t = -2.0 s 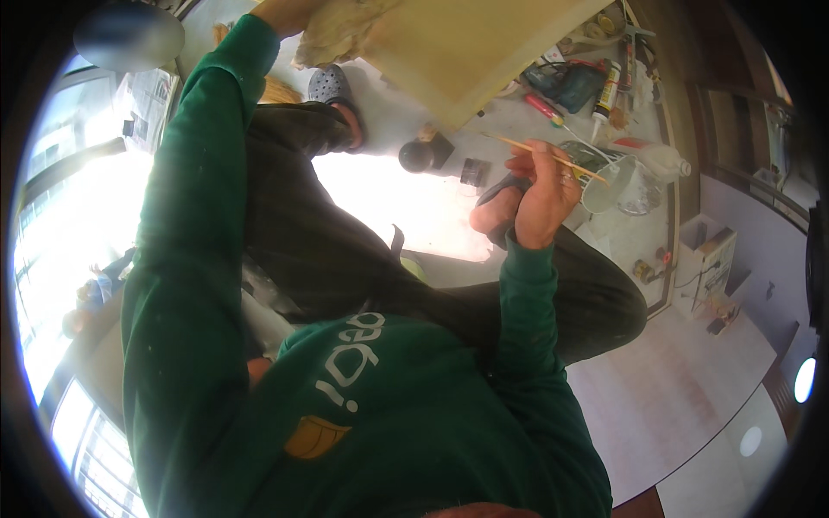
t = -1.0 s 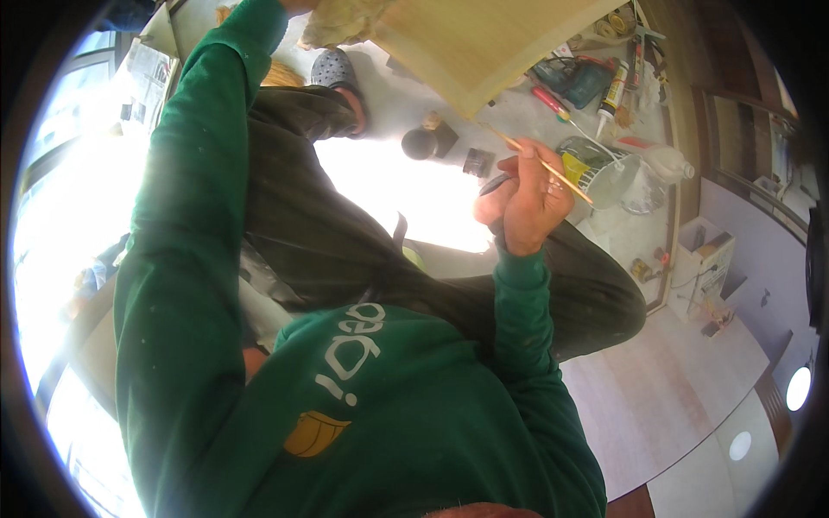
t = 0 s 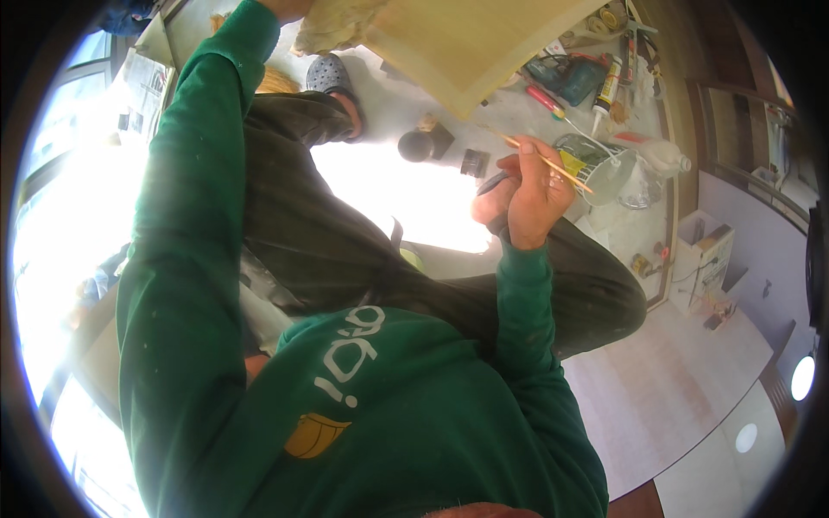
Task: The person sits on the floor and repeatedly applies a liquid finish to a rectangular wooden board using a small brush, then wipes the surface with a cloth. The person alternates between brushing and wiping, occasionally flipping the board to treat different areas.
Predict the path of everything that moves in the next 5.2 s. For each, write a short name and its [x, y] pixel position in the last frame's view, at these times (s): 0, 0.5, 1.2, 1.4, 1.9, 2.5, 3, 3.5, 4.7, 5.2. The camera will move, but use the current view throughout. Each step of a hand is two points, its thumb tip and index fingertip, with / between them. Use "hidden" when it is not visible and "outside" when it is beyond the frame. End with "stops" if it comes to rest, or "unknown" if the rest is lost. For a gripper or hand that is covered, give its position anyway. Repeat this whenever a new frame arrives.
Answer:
thin wooden-handled paintbrush: [544, 161] [537, 172] [527, 180] [520, 180] [546, 155] [591, 151] [596, 168] [530, 129] [520, 129] [598, 94]
crumpled beige cloth: [335, 23] [336, 23] [339, 22] [342, 19] [338, 14] outside outside outside outside outside
right hand: [528, 146]/[522, 137] [523, 160]/[521, 147] [508, 167]/[508, 154] [505, 167]/[504, 155] [530, 142]/[525, 130] [604, 158]/[599, 144] [623, 197]/[617, 181] [534, 122]/[528, 120] [534, 130]/[525, 128] [619, 104]/[604, 94]

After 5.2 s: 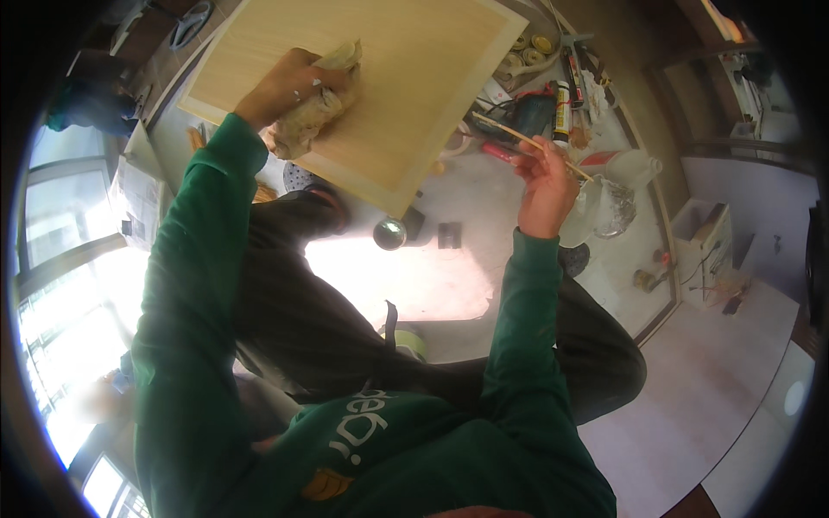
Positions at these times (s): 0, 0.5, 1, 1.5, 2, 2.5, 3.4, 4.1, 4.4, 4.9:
thin wooden-handled paintbrush: [531, 142] [535, 123] [537, 122] [533, 126] [535, 121] [549, 97] [560, 79] [556, 83] [533, 131] [469, 170]
left hand: [347, 80]/[333, 83] [330, 81]/[338, 80] [321, 75]/[336, 79] [320, 76]/[334, 76] [328, 77]/[339, 79] [328, 78]/[331, 85] [329, 82]/[334, 86] [328, 75]/[332, 83] [324, 78]/[324, 85] [319, 80]/[330, 81]
right hand: [554, 145]/[538, 139] [550, 122]/[539, 118] [547, 118]/[535, 115] [546, 121]/[535, 119] [542, 115]/[533, 112] [555, 94]/[550, 88] [564, 80]/[555, 75] [556, 82]/[547, 78] [544, 126]/[533, 121] [468, 166]/[464, 165]

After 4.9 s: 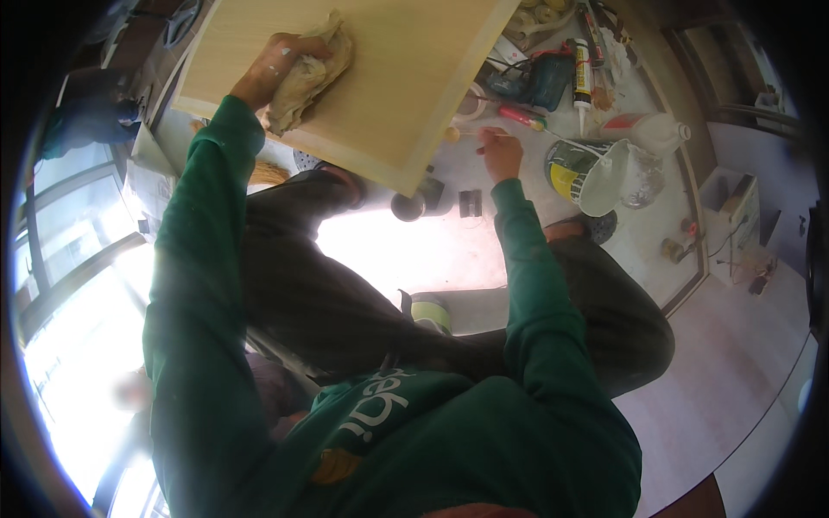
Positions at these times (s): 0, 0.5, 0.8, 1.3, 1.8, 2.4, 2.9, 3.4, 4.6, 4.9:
thin wooden-handled paintbrush: [487, 135] [480, 139] [485, 148] [557, 75] [574, 35] [532, 116] [499, 129] [490, 107] [536, 121] [576, 74]
crumpled beige cloth: [310, 76] [307, 79] [309, 76] [312, 76] [312, 78] [308, 77] [302, 77] [290, 85] [300, 84] [307, 79]
left hand: [312, 58]/[325, 57] [311, 62]/[321, 56] [315, 57]/[321, 57] [318, 55]/[325, 59] [321, 51]/[324, 61] [310, 51]/[315, 59] [305, 54]/[307, 64] [297, 54]/[302, 66] [304, 61]/[312, 60] [310, 63]/[320, 61]
right hand: [485, 130]/[481, 130] [477, 137]/[472, 137] [497, 145]/[491, 145] [593, 94]/[578, 86] [589, 36]/[578, 31] [565, 108]/[550, 109] [502, 116]/[492, 122] [490, 96]/[485, 103] [564, 113]/[552, 110] [595, 78]/[583, 66]

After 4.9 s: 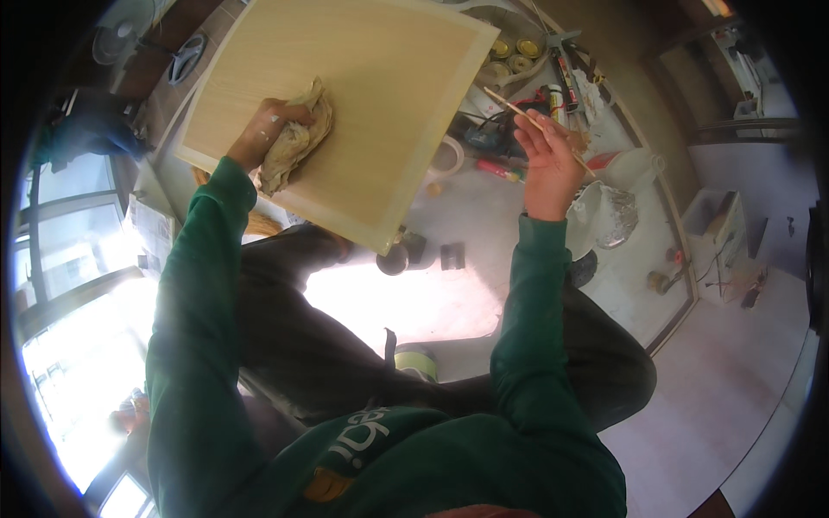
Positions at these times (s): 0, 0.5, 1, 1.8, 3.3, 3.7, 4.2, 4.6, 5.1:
thin wooden-handled paintbrush: [538, 127] [545, 76] [541, 79] [547, 58] [546, 56] [542, 64] [545, 68] [543, 63] [541, 62]
right hand: [556, 128]/[544, 118] [545, 70]/[542, 70] [534, 70]/[531, 69] [542, 52]/[541, 50] [537, 45]/[535, 47] [533, 52]/[530, 53] [541, 62]/[536, 57] [538, 57]/[536, 51] [533, 56]/[530, 53]

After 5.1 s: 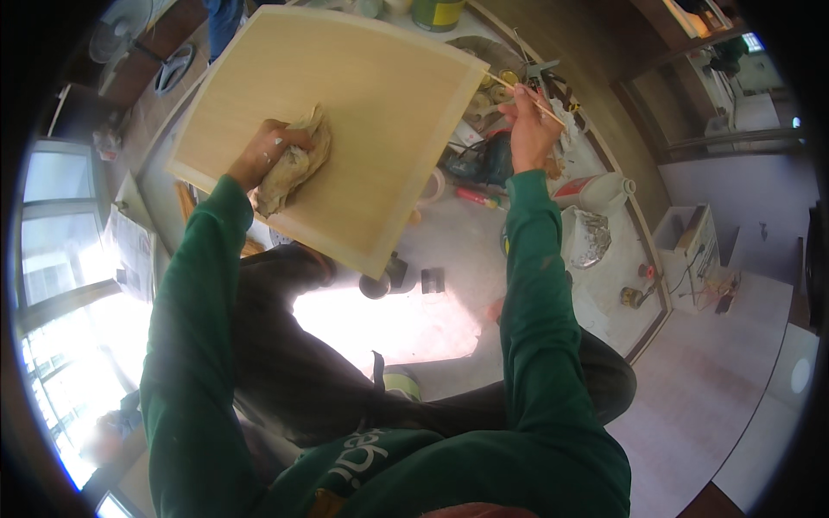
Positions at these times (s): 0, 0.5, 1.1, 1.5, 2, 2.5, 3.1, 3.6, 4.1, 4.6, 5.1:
thin wooden-handled paintbrush: [526, 97] [473, 220] [435, 225] [436, 225] [501, 214] [511, 124] [532, 109] [510, 134] [469, 231] [436, 234] [442, 223]
right hand: [520, 92]/[517, 88] [479, 212]/[475, 209] [430, 221]/[427, 219] [437, 222]/[432, 220] [517, 215]/[507, 210] [532, 125]/[525, 121] [534, 106]/[530, 103] [517, 130]/[510, 130] [474, 224]/[471, 221] [441, 230]/[438, 233] [447, 233]/[444, 238]

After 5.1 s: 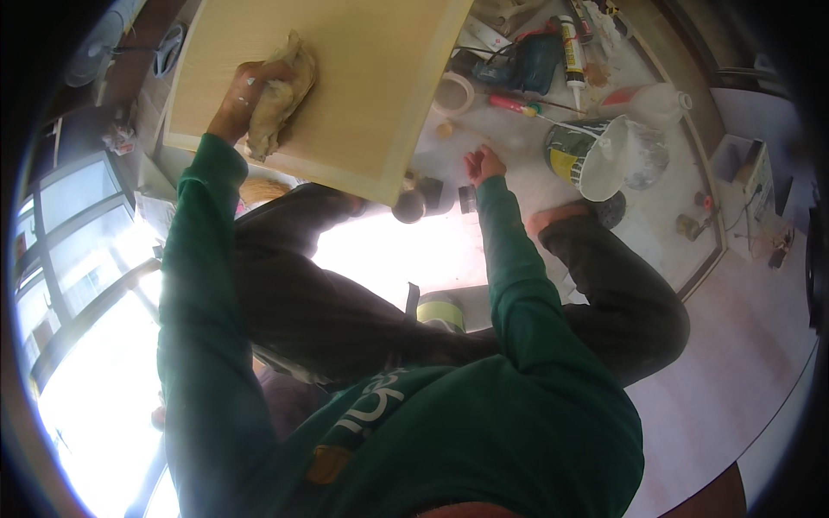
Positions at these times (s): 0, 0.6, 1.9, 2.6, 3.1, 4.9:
crumpled beige cloth: [280, 100] [345, 139] [414, 145] [462, 13] [432, 82] [508, 238]
rectangular wooden board: [326, 70] [326, 70] [326, 70] [326, 70] [326, 70] [285, 68]
left hand: [282, 75]/[290, 80] [293, 93]/[344, 83] [349, 25]/[315, 10] [352, 24]/[321, 10] [339, 17]/[317, 11] [333, 122]/[331, 117]
right hand: [483, 145]/[480, 150] [453, 168]/[454, 123] [421, 90]/[430, 84] outside [447, 37]/[450, 39] [544, 197]/[519, 185]

